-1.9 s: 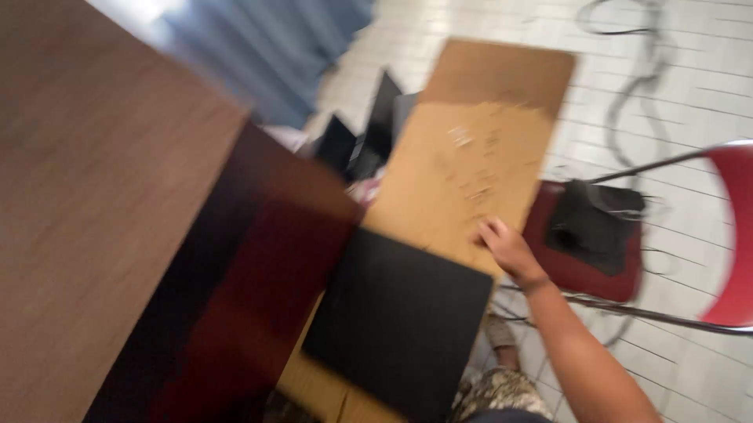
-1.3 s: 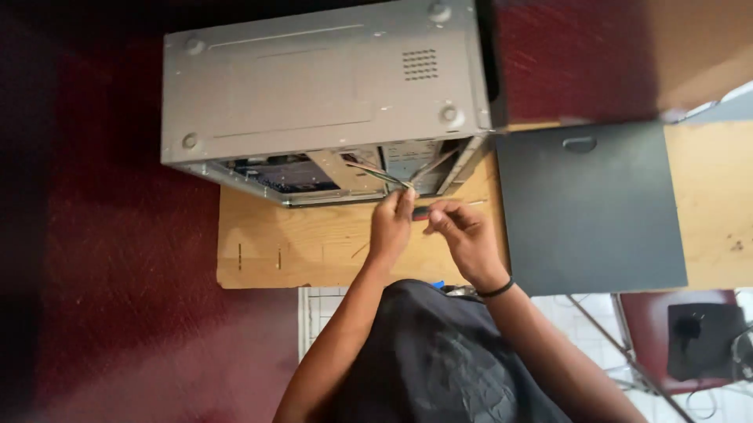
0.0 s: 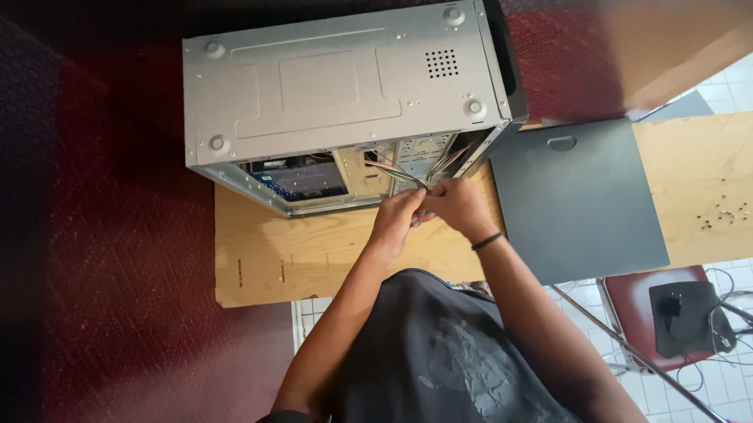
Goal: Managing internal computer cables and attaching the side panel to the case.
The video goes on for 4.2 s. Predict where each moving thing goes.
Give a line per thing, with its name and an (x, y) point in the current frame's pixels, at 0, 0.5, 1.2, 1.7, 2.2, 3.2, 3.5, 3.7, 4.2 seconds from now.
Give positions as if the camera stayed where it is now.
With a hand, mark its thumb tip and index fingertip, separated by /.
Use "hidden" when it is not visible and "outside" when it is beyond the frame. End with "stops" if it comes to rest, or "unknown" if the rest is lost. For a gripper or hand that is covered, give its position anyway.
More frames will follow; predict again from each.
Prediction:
right hand: (418, 204)/(431, 204) (431, 194)/(429, 194) (420, 195)/(424, 196) (433, 188)/(431, 194) (434, 201)/(433, 192) (432, 194)/(431, 196) (441, 192)/(442, 185) (440, 191)/(435, 189) (429, 196)/(435, 198)

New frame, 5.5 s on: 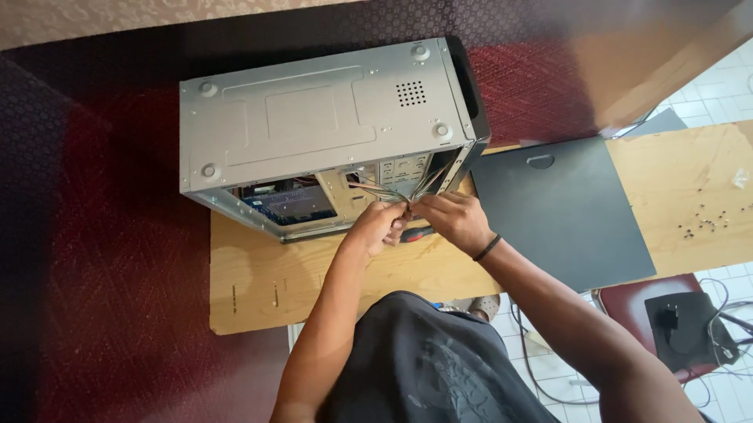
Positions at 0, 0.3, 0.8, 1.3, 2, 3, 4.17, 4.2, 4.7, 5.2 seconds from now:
bundle of multicolored computer wires: (407, 201) (406, 197) (409, 204) (411, 197) (407, 197) (408, 198) (394, 198) (393, 200) (377, 202) (397, 199)
left hand: (407, 203)/(408, 215) (405, 200)/(412, 213) (405, 205)/(408, 219) (407, 201)/(414, 218) (403, 203)/(402, 217) (400, 205)/(402, 220) (380, 207)/(383, 219) (380, 207)/(382, 216) (364, 216)/(365, 210) unknown
right hand: (420, 209)/(414, 209) (413, 205)/(414, 205) (414, 206)/(414, 217) (419, 206)/(414, 201) (415, 204)/(414, 210) (415, 203)/(413, 210) (393, 217)/(395, 215) (394, 215)/(395, 217) (397, 219)/(397, 218) (388, 223)/(393, 222)

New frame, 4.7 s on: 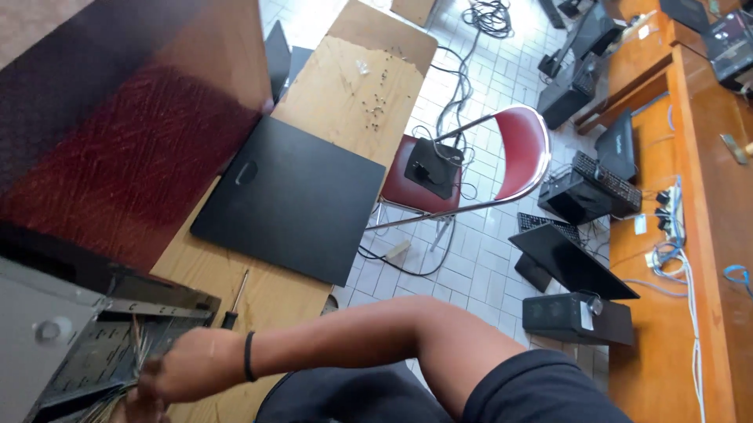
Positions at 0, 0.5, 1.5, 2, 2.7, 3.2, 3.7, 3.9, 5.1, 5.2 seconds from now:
bundle of multicolored computer wires: (139, 370) (138, 368) (140, 376) (138, 380) (130, 387) (137, 377) (133, 380) (123, 384) (121, 378) (122, 375)
right hand: (160, 384)/(162, 378) (158, 396)/(164, 384) (152, 392)/(163, 385) (155, 375)/(171, 377) (163, 377)/(159, 373) (164, 388)/(171, 369) (156, 373)/(151, 378) (157, 381)/(160, 379) (146, 373)/(137, 379) (147, 361)/(139, 369)

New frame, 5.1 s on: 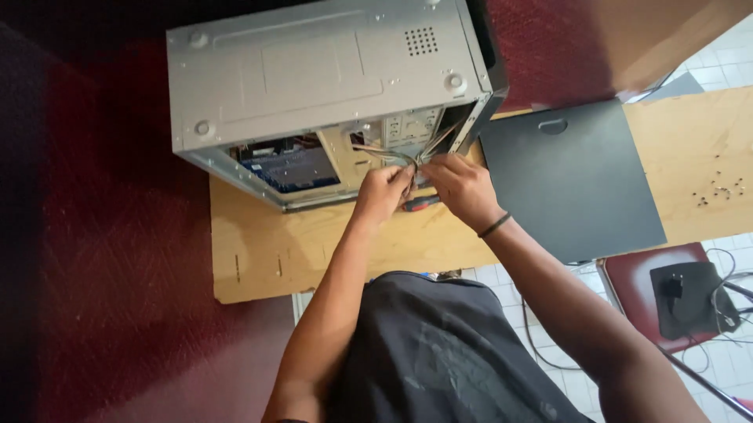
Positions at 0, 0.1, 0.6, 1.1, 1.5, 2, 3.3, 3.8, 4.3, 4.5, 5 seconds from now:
left hand: (415, 174)/(415, 193) (415, 172)/(414, 189) (412, 180)/(413, 197) (409, 184)/(414, 191) (407, 182)/(412, 187) (409, 181)/(415, 188) (409, 186)/(416, 182) (413, 176)/(417, 184) (414, 186)/(417, 180) stops
right hand: (427, 175)/(421, 173) (431, 171)/(424, 170) (423, 178)/(422, 172) (421, 182)/(419, 185) (432, 183)/(422, 173) (417, 182)/(419, 186) (419, 179)/(424, 189) (424, 182)/(426, 178) (425, 190)/(429, 190) (419, 187)/(426, 188) (418, 181)/(417, 189)

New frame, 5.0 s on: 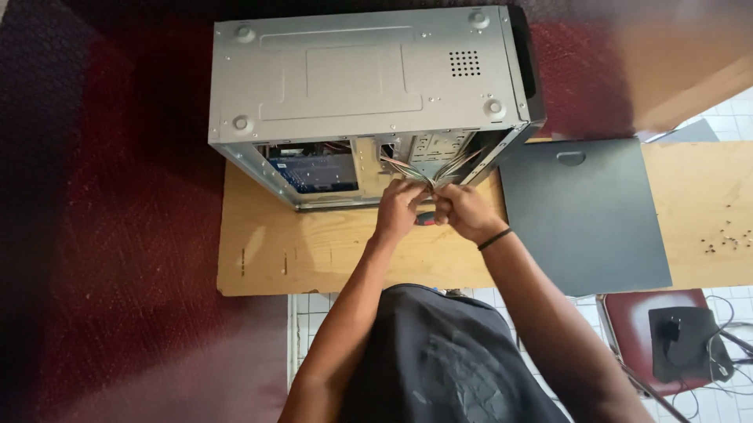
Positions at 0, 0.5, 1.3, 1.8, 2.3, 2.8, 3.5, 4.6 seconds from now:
left hand: (426, 195)/(430, 188) (429, 192)/(432, 186) (427, 192)/(430, 185) (429, 190)/(432, 183) (428, 195)/(430, 186) (431, 198)/(434, 191) (328, 156)/(305, 141) (319, 141)/(318, 140)
right hand: (437, 190)/(435, 197) (438, 197)/(436, 189) (438, 188)/(436, 192) (437, 194)/(437, 191) (435, 194)/(435, 202) (441, 200)/(443, 206) (437, 200)/(433, 215) (450, 194)/(440, 188)

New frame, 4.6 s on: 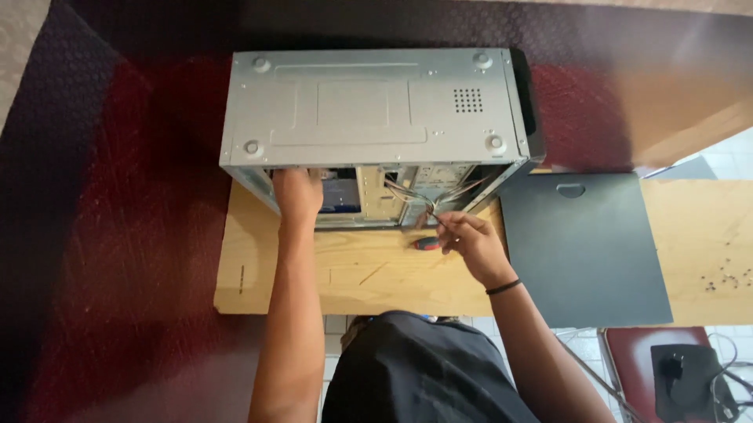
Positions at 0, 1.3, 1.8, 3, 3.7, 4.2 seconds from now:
left hand: (324, 169)/(323, 168) (440, 213)/(439, 215) (442, 211)/(439, 220) (436, 219)/(429, 214) (414, 241)/(405, 238) (373, 293)/(366, 297)
right hand: (449, 226)/(440, 219) (464, 214)/(456, 221) (445, 231)/(449, 214) (444, 224)/(432, 212) (440, 209)/(429, 219) (439, 210)/(431, 221)

